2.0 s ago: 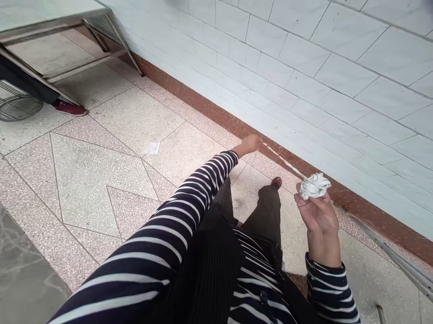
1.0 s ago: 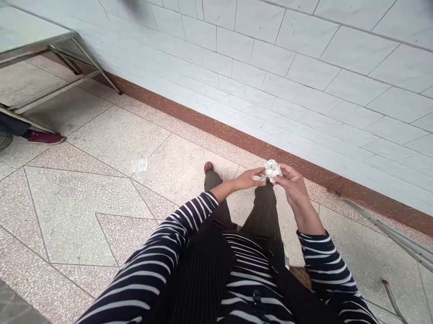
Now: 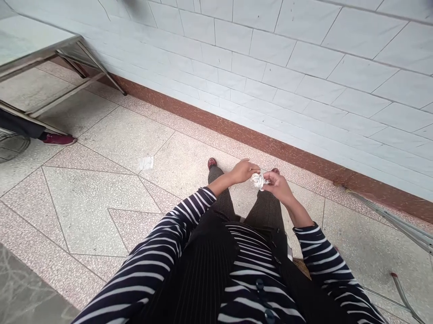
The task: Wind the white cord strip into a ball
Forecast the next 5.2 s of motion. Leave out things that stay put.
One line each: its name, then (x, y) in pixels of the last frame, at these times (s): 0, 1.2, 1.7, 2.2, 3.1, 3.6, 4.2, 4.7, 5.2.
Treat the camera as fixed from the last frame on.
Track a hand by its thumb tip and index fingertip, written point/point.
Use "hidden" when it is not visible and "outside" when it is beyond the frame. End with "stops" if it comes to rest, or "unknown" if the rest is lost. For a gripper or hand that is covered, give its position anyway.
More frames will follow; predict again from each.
white cord ball with trailing strip: (258, 181) (277, 153) (261, 170) (267, 167) (271, 162) (251, 184) (254, 183) (257, 190) (268, 172)
left hand: (258, 170)/(256, 176) (249, 174)/(248, 180) (250, 172)/(254, 175) (252, 178)/(250, 184) (250, 179)/(249, 186) (251, 173)/(250, 179) (247, 188)/(247, 193) (248, 191)/(247, 196) (247, 189)/(249, 193)
right hand: (260, 185)/(261, 179) (274, 157)/(279, 149) (265, 173)/(261, 166) (266, 169)/(270, 166) (270, 164)/(274, 159) (254, 189)/(254, 182) (252, 186)/(252, 178) (258, 194)/(256, 182) (263, 174)/(266, 163)

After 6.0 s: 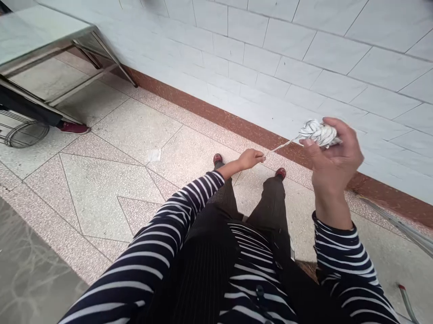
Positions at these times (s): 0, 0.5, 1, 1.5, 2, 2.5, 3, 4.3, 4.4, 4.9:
white cord ball with trailing strip: (318, 134) (323, 169) (345, 157) (286, 159) (312, 158) (305, 177) (299, 178) (292, 161) (292, 165) (272, 165)
left hand: (265, 160)/(261, 165) (285, 75)/(277, 88) (282, 50)/(273, 67) (254, 165)/(259, 160) (212, 162)/(215, 162) (177, 197)/(179, 198) (190, 205)/(193, 206) (254, 168)/(255, 171) (250, 165)/(252, 168) (264, 164)/(268, 164)

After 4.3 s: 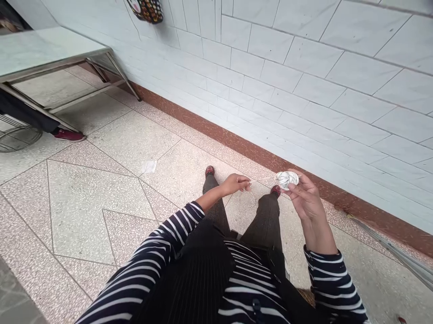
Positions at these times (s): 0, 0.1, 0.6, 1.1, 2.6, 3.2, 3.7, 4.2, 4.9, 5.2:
white cord ball with trailing strip: (287, 180) (287, 184) (268, 183) (268, 187) (296, 175) (265, 195) (287, 179) (296, 171) (296, 168) (259, 202)
left hand: (251, 185)/(252, 188) (248, 182)/(249, 185) (261, 182)/(265, 182) (254, 185)/(256, 188) (256, 193)/(255, 199) (256, 188)/(252, 196) (259, 188)/(260, 194) (261, 186)/(264, 190) (253, 202)/(254, 207) (251, 178)/(253, 184)
right hand: (288, 186)/(291, 173) (286, 188)/(287, 175) (270, 189)/(272, 175) (267, 195)/(268, 179) (297, 179)/(296, 172) (262, 198)/(265, 190) (285, 185)/(290, 170) (293, 182)/(301, 162) (290, 171)/(298, 163) (257, 208)/(259, 198)

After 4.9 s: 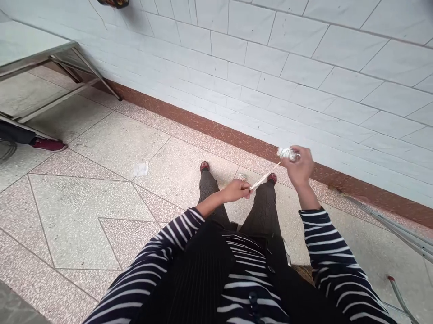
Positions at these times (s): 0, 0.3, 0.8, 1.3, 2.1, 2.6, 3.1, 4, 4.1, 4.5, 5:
white cord ball with trailing strip: (288, 155) (254, 193) (267, 171) (271, 167) (336, 145) (314, 157) (263, 169) (269, 165) (270, 165) (284, 160) (303, 160)
left hand: (248, 193)/(250, 198) (245, 170)/(247, 175) (255, 183)/(256, 189) (252, 183)/(254, 189) (242, 172)/(239, 178) (278, 123)/(284, 128) (251, 175)/(255, 170) (249, 173)/(253, 178) (247, 174)/(251, 179) (242, 180)/(246, 185) (240, 177)/(243, 181)
right hand: (282, 158)/(289, 149) (254, 199)/(254, 188) (264, 176)/(269, 165) (270, 168)/(273, 167) (324, 149)/(341, 141) (308, 163)/(319, 151) (261, 172)/(266, 161) (266, 168)/(271, 159) (268, 168)/(272, 161) (281, 162)/(284, 156) (297, 164)/(304, 153)

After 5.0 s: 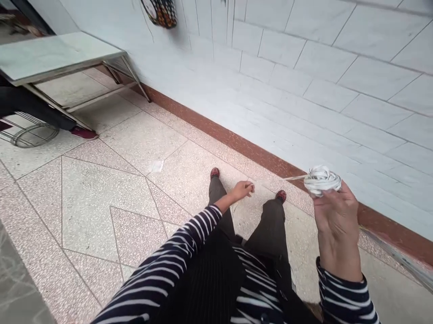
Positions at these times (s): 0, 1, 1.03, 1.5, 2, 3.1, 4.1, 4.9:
white cord ball with trailing strip: (322, 181) (432, 247) (428, 245) (394, 227) (337, 200) (295, 189) (268, 206) (275, 213)
left hand: (251, 188)/(254, 192) (237, 151)/(237, 153) (237, 149)/(237, 151) (274, 163)/(284, 162) (249, 184)/(254, 183) (261, 196)/(264, 203) (263, 199)/(260, 205) (264, 212)/(260, 218)

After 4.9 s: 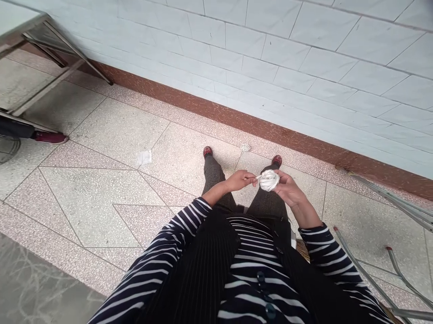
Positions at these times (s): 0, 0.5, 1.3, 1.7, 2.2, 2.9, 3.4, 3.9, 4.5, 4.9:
white cord ball with trailing strip: (269, 181) (263, 179) (282, 176) (285, 159) (263, 188) (269, 179) (262, 201) (269, 196) (293, 162) (264, 197)
left hand: (258, 181)/(255, 188) (254, 184)/(253, 189) (259, 184)/(260, 189) (258, 186)/(259, 188) (257, 176)/(259, 177) (257, 189)/(256, 192) (261, 190)/(262, 192) (260, 182)/(262, 183) (257, 188)/(256, 192) (256, 181)/(258, 183)
right hand: (270, 184)/(269, 175) (261, 183)/(263, 176) (283, 184)/(286, 168) (279, 166)/(285, 155) (264, 193)/(263, 181) (268, 184)/(271, 175) (265, 206)/(261, 196) (269, 203)/(270, 184) (283, 169)/(294, 159) (264, 204)/(262, 189)

